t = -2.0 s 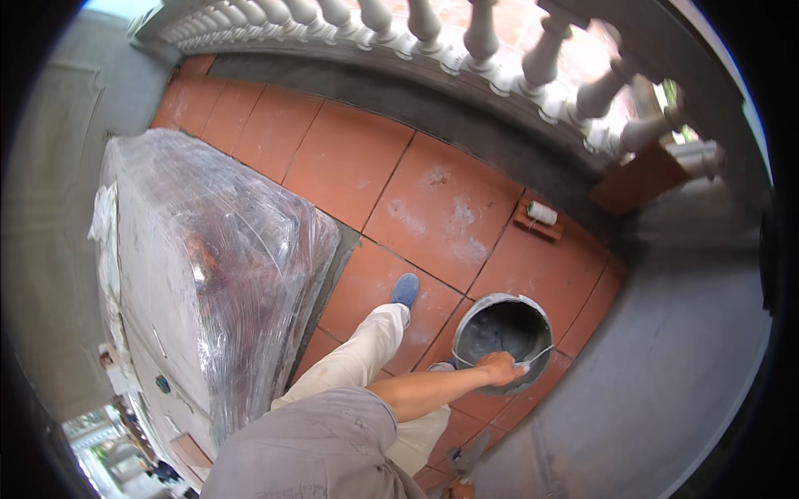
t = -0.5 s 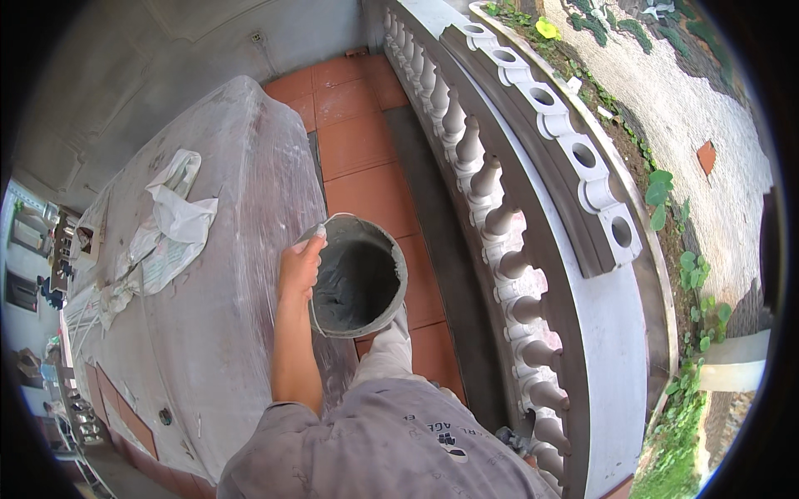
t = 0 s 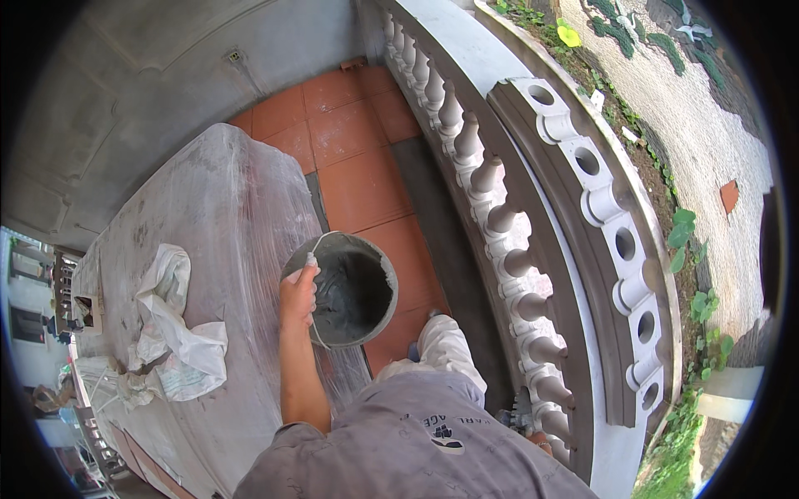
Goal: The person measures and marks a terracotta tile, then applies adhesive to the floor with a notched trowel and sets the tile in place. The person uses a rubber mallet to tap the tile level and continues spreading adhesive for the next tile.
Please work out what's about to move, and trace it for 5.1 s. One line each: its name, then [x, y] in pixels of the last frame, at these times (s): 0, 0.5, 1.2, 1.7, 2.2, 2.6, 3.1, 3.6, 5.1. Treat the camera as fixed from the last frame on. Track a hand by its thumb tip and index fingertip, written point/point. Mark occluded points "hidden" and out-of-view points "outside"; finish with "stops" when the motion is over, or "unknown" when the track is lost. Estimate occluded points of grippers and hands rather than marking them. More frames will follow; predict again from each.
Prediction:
mortar bucket: [343, 289] [325, 125] [344, 86] [336, 104] [332, 106] [329, 105] [331, 101] [330, 101] [366, 92]
notched trowel: [522, 409] [485, 302] [396, 233] [387, 214] [407, 188] [418, 172] [423, 175] [443, 240] [378, 90]
rubber mallet: [506, 419] [466, 296] [377, 214] [375, 202] [379, 198] [382, 196] stops
left hand: [312, 260]/[318, 272] [301, 108]/[304, 120] [337, 79]/[337, 86] [311, 81]/[309, 85] [311, 85]/[306, 92] [308, 87]/[303, 94] [311, 84]/[307, 91] [314, 85]/[311, 92] [351, 84]/[348, 80]
right hand: [518, 432]/[525, 428] [480, 336]/[491, 336] [372, 236]/[383, 252] [368, 217]/[378, 226] [365, 235]/[371, 243] [406, 181]/[410, 186] [414, 183]/[416, 190] [432, 242]/[430, 250] [388, 99]/[389, 96]

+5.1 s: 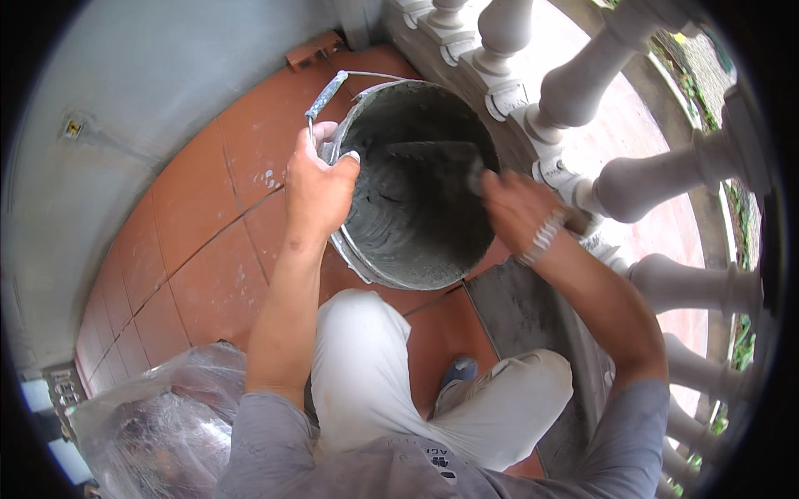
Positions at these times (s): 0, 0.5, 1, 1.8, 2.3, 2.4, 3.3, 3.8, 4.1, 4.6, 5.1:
mortar bucket: [415, 185] [427, 205] [432, 208] [417, 198] [414, 196] [415, 196] [460, 213] [444, 224] [441, 218] [428, 196] [423, 182]
notched trowel: [447, 157] [414, 211] [400, 232] [540, 304] [518, 318] [503, 327] [477, 220] [408, 229] [384, 236] [515, 274] [538, 345]
left hand: [344, 156]/[325, 129] [380, 182]/[368, 148] [396, 186]/[383, 149] [353, 135]/[349, 109] [354, 132]/[347, 108] [357, 131]/[350, 107] [425, 169]/[415, 139] [405, 197]/[397, 161] [399, 180]/[390, 149] [381, 124]/[378, 101] [386, 106]/[383, 86]
right hand: [497, 203]/[497, 188] [428, 219]/[430, 221] [410, 244]/[415, 236] [539, 341]/[550, 336] [512, 359]/[516, 354] [504, 365]/[507, 360] [496, 251]/[496, 234] [423, 241]/[422, 243] [399, 253]/[408, 251] [536, 344]/[544, 333] [507, 362]/[512, 365]

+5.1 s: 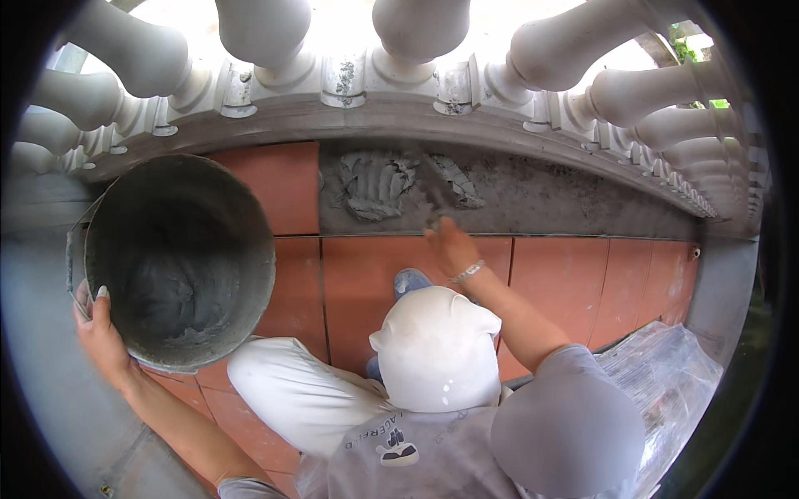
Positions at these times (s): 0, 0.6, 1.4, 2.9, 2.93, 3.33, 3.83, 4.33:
notched trowel: [436, 190] [500, 200] [408, 216] [381, 188] [380, 186] [379, 215] [380, 213] [371, 174]
right hand: [429, 235]/[440, 229] [483, 228]/[495, 231] [439, 247]/[439, 241] [393, 234]/[404, 230] [390, 230]/[400, 225] [408, 244]/[409, 237] [410, 258]/[415, 245] [387, 217]/[398, 210]

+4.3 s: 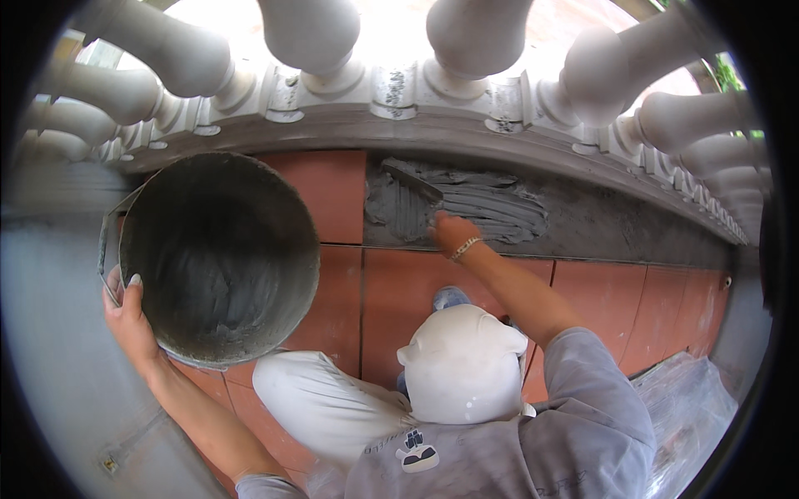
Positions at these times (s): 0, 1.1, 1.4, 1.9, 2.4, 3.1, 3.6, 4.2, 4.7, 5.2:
mortar bucket: [218, 259] [210, 261] [208, 262] [215, 261] [218, 260] [213, 261] [212, 259] [206, 261] [179, 312] [214, 277]
notched trowel: [417, 187] [542, 217] [551, 226] [474, 196] [416, 180] [447, 223] [547, 253] [555, 226] [588, 224] [599, 226]
left hand: [133, 280]/[125, 263] [125, 280]/[118, 266] [123, 282]/[116, 266] [129, 282]/[122, 265] [133, 279]/[124, 263] [125, 282]/[118, 267] [124, 275]/[117, 258] [122, 281]/[116, 264] [121, 342]/[115, 333] [169, 290]/[156, 277]
right hand: [431, 232]/[442, 226] [530, 246]/[540, 251] [539, 254]/[548, 259] [494, 240]/[502, 232] [444, 221]/[447, 216] [462, 270]/[464, 264] [536, 284]/[543, 288] [552, 259]/[564, 260] [584, 248]/[595, 253] [587, 287]/[594, 271]

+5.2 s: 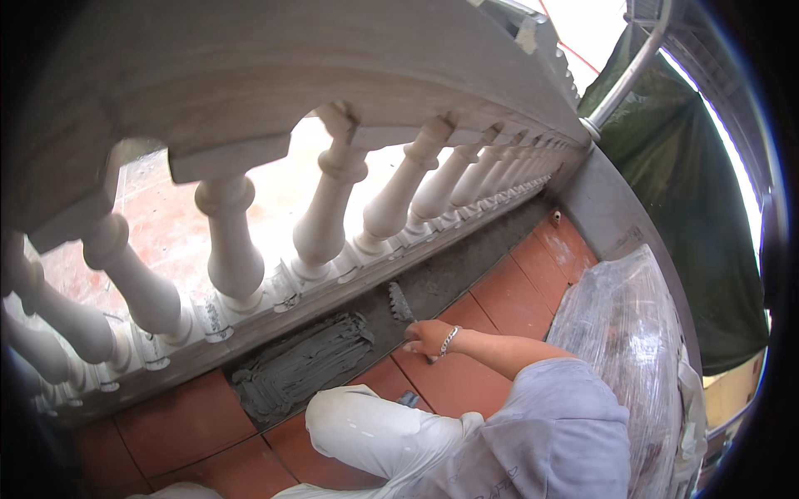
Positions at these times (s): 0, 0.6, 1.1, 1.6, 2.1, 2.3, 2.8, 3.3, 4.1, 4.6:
left hand: outside [165, 400]/[148, 386] [240, 385]/[227, 380] [435, 282]/[413, 295] [551, 221]/[534, 225] [546, 214]/[534, 219] [560, 189]/[552, 191] [590, 195]/[585, 195] [622, 235]/[620, 235] [651, 288]/[648, 291]
right hand: [411, 352]/[411, 339] [502, 382]/[503, 377] [582, 365]/[576, 373] [564, 443]/[559, 457] [615, 342]/[609, 354] [619, 302]/[613, 311] [613, 295]/[611, 302] [627, 240]/[623, 246] [651, 264]/[649, 268] [656, 300]/[653, 304]

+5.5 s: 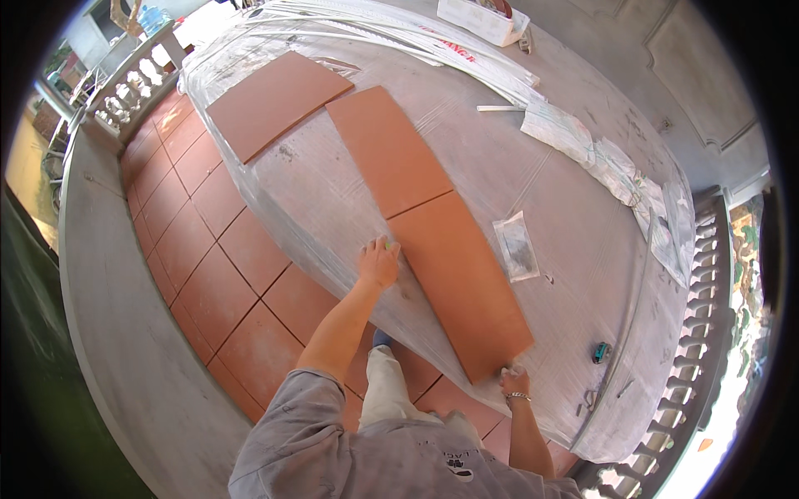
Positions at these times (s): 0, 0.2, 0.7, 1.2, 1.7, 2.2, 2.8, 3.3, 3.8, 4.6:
cut terracotta tile: [462, 284] [462, 284] [462, 284] [462, 284] [462, 284] [461, 301] [491, 280] [587, 414] outside hidden
cut terracotta tile: [388, 150] [388, 150] [388, 150] [386, 147] [382, 153] [392, 169] [388, 150] [420, 127] [674, 258] [725, 400]
left hand: [395, 263]/[394, 247] [377, 246]/[377, 239] [364, 195]/[361, 198] [382, 190]/[383, 200] [366, 163]/[373, 171] [384, 195]/[388, 200] [367, 165]/[376, 167] [401, 145]/[403, 141] [684, 359]/[681, 325] [711, 437]/[718, 427]
right hand: [503, 371]/[510, 369] [503, 372]/[512, 372] [488, 276]/[508, 271] [438, 183]/[456, 186] [491, 297]/[504, 307] [496, 357]/[496, 375] [507, 347]/[502, 340] [560, 463]/[556, 452] outside outside

